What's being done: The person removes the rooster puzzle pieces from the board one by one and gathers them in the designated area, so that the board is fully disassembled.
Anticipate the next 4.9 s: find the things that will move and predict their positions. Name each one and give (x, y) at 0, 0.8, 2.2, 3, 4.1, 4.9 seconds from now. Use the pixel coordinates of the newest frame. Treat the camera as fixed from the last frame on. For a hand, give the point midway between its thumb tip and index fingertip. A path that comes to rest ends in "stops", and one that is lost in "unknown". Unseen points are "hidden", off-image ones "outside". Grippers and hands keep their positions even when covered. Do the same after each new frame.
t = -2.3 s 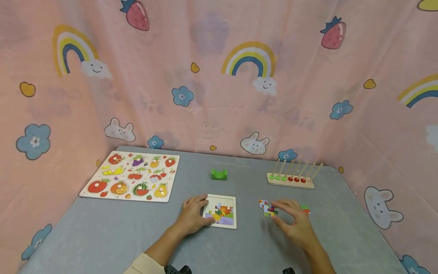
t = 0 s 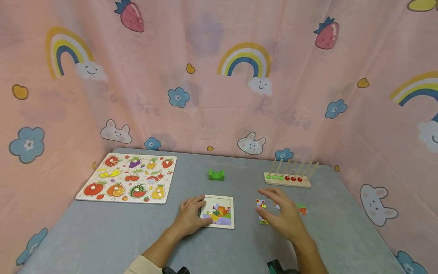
multicolored rooster body jigsaw piece: (216, 212) (216, 212) (216, 212) (217, 210) (221, 205) (243, 203)
right hand: (262, 199) (237, 193) (223, 204) (223, 206) (229, 202) (249, 201)

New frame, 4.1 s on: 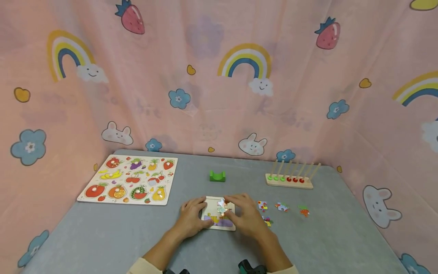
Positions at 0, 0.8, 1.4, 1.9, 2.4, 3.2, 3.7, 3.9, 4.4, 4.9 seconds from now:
multicolored rooster body jigsaw piece: (222, 207) (244, 205) (266, 208) (281, 211) (286, 215) (286, 222) stops
right hand: (230, 204) (250, 203) (273, 206) (287, 208) (294, 212) (292, 218) (294, 215) (294, 209) (289, 198) (270, 191)

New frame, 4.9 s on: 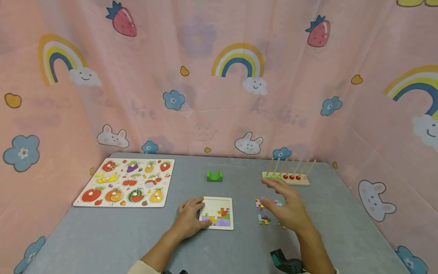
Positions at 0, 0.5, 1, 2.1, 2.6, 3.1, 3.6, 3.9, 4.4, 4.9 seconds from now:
orange and green jigsaw piece: (224, 213) (224, 213) (224, 213) (224, 213) (224, 213) (224, 212) (223, 212) (223, 210) (229, 204) (241, 205)
right hand: (266, 189) (247, 187) (236, 193) (227, 210) (228, 211) (230, 210) (230, 210) (231, 207) (237, 202) (249, 202)

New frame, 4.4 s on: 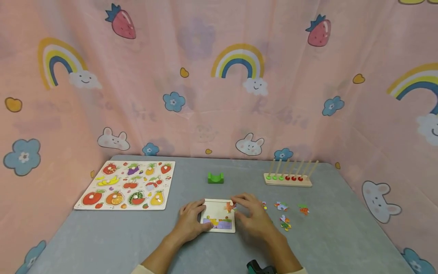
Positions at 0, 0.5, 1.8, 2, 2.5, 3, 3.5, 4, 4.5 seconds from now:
orange and green jigsaw piece: (230, 206) (242, 207) (300, 214) (305, 217) (307, 224) stops
right hand: (239, 205) (251, 204) (308, 211) (311, 213) (314, 219) (317, 218) (305, 203) (272, 196) (242, 194)

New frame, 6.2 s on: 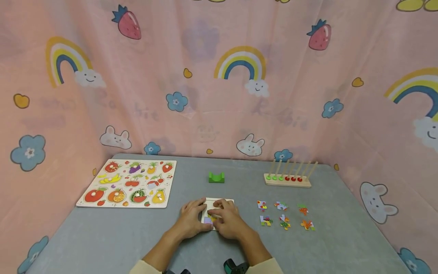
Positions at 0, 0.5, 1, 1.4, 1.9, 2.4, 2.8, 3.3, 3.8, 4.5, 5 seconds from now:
lavender corner jigsaw piece: (208, 220) (208, 219) (206, 218) (209, 216) (223, 212) (246, 214) (261, 221) (271, 232) (271, 236) (270, 240) (270, 240)
right hand: (218, 215) (219, 216) (215, 215) (218, 211) (232, 208) (254, 211) (268, 217) (277, 226) (278, 232) (280, 232) (277, 216)

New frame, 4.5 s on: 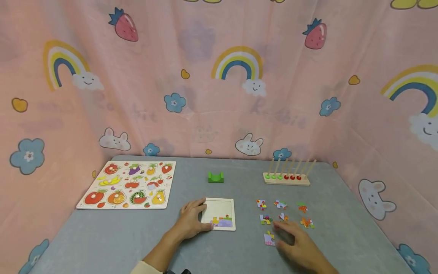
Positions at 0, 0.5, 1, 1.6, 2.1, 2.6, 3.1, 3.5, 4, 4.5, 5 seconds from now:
yellow and purple jigsaw piece: (217, 222) (217, 222) (217, 222) (217, 222) (217, 222) (217, 222) (217, 221) (216, 221) (215, 221) (218, 217) (227, 212)
right hand: (279, 231) (276, 215) (252, 204) (231, 206) (227, 214) (226, 220) (230, 219) (226, 220) (223, 222) (227, 216) (236, 211)

